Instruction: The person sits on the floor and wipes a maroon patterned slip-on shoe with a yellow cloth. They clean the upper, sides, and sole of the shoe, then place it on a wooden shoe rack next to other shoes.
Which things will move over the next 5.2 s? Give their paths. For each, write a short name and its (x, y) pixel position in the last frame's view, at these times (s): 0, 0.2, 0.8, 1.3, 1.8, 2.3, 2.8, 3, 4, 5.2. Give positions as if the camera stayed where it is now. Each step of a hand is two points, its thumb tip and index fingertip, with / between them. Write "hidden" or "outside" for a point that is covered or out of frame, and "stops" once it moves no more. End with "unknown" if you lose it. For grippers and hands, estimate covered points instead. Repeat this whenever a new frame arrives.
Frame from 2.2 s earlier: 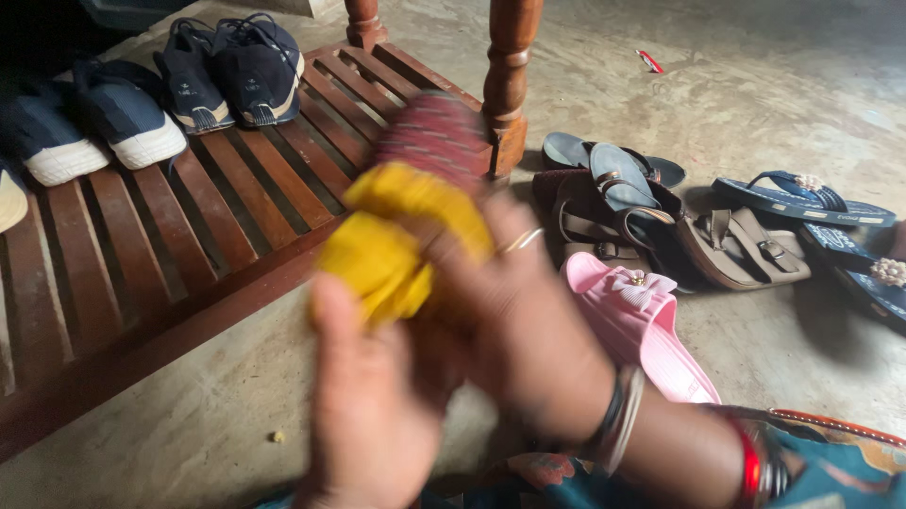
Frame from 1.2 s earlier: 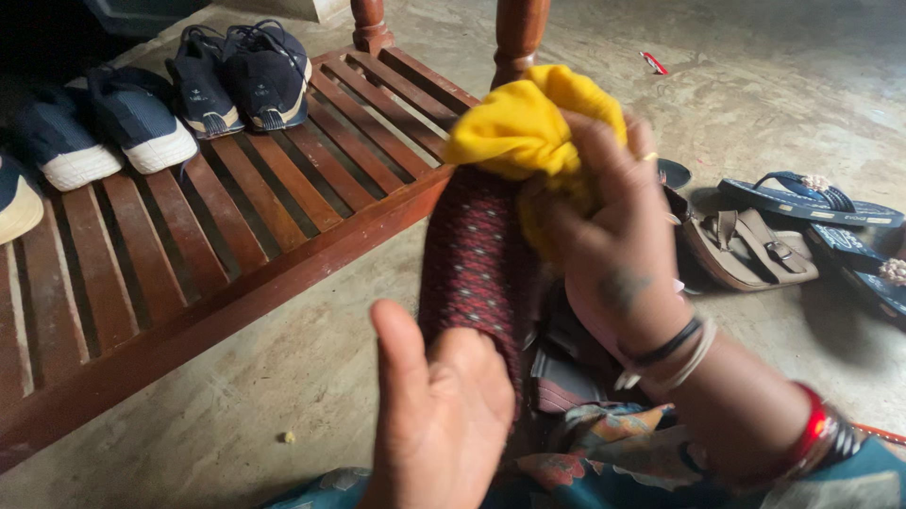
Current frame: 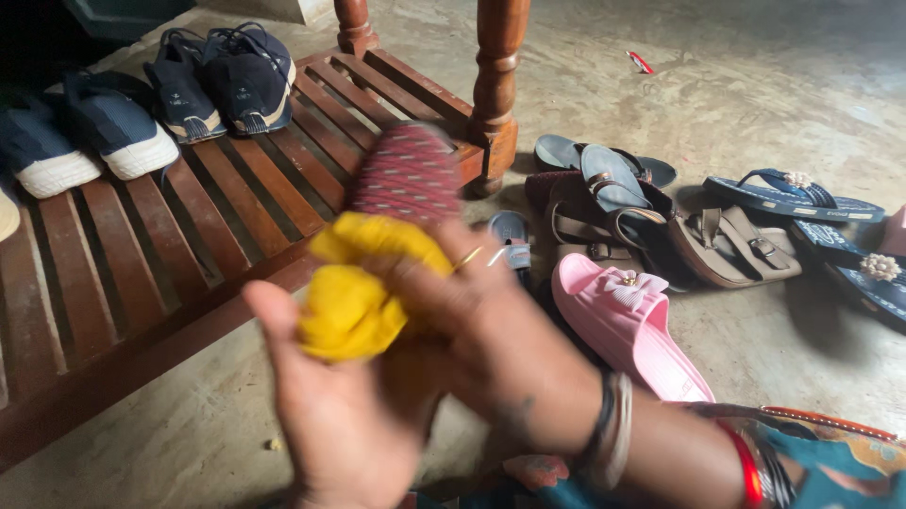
maroon patterned slip-on shoe: (401, 205) (463, 276) (435, 185) (370, 220) (416, 248) (423, 142) (493, 15) (505, 120) (316, 154) (353, 137)
yellow cloth: (365, 283) (497, 159) (409, 220) (337, 306) (516, 185) (549, 381) (643, 356) (622, 415) (391, 228) (445, 253)
left hand: (262, 312)/(390, 268) (357, 302)/(497, 273) (277, 314)/(445, 252) (190, 272)/(363, 224) (214, 275)/(431, 200) (80, 129)/(338, 1) unknown
right hand: (406, 341)/(366, 244) (505, 181)/(497, 147) (444, 275)/(430, 195) (380, 383)/(345, 295) (508, 188)/(494, 167) (518, 457)/(470, 374) (597, 373)/(537, 328) (607, 344)/(555, 336) (375, 237)/(368, 203) (416, 196)/(401, 181)

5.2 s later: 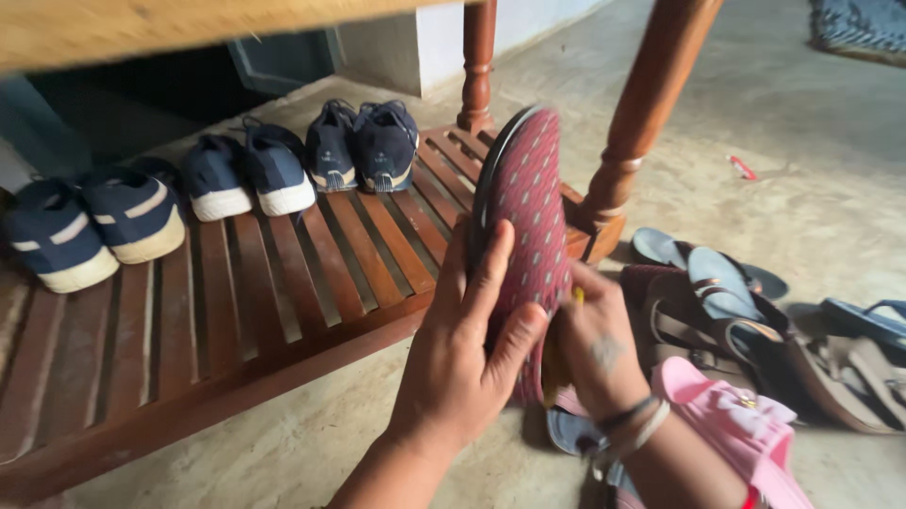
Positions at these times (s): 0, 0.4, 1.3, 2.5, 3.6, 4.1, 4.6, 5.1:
maroon patterned slip-on shoe: (524, 240) (583, 305) outside (482, 377) (468, 350) (561, 382) hidden hidden
yellow cloth: (559, 346) (669, 391) (664, 368) outside (629, 506) outside hidden hidden
left hand: (544, 307)/(502, 214) (552, 298)/(523, 233) outside/(583, 327) (408, 352)/(480, 351) (340, 314)/(376, 278) outside/(580, 345) unknown
right hand: (538, 285)/(521, 267) (627, 317)/(592, 288) (746, 394)/(830, 234) outside/(540, 503) (594, 445)/(604, 416) outside unknown

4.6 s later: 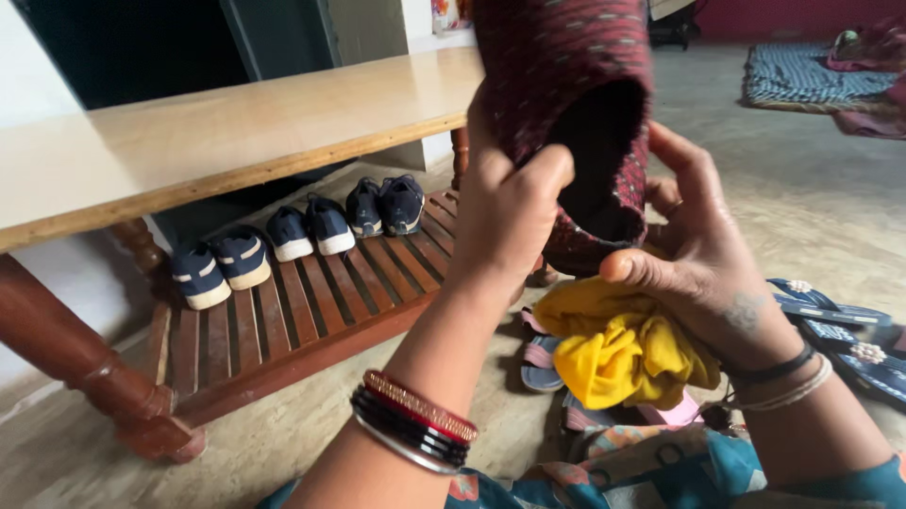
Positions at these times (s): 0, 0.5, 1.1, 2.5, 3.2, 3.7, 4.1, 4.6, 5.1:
maroon patterned slip-on shoe: (569, 99) (664, 96) (571, 229) (465, 215) (439, 195) (444, 188) (445, 186) (438, 177) (439, 175)
yellow cloth: (623, 344) (680, 357) (631, 401) (486, 303) (479, 292) (484, 280) (480, 279) (476, 269) (475, 265)
left hand: (556, 160)/(513, 73) (621, 164)/(586, 56) (535, 275)/(509, 212) (464, 248)/(443, 234) (446, 234)/(435, 201) (441, 235)/(440, 193) (440, 237)/(439, 197) (439, 230)/(423, 193) (439, 232)/(424, 192)
right hand: (612, 270)/(642, 131) (715, 231)/(693, 159) (614, 289)/(598, 267) (462, 253)/(480, 222) (456, 227)/(455, 198) (451, 225)/(455, 196) (462, 216)/(463, 190) (456, 210)/(451, 190) (454, 207)/(459, 195)

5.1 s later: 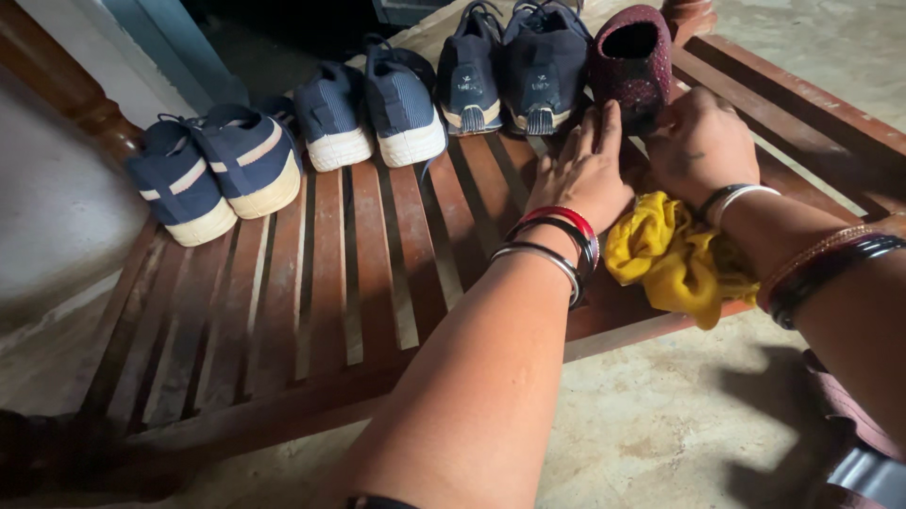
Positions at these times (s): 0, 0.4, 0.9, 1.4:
yellow cloth: (677, 259) (674, 260) (664, 327) outside
left hand: (621, 188)/(606, 100) (620, 189)/(612, 103) (626, 227)/(616, 177) outside
right hand: (657, 136)/(673, 111) (654, 142)/(658, 120) (654, 208)/(666, 205) outside

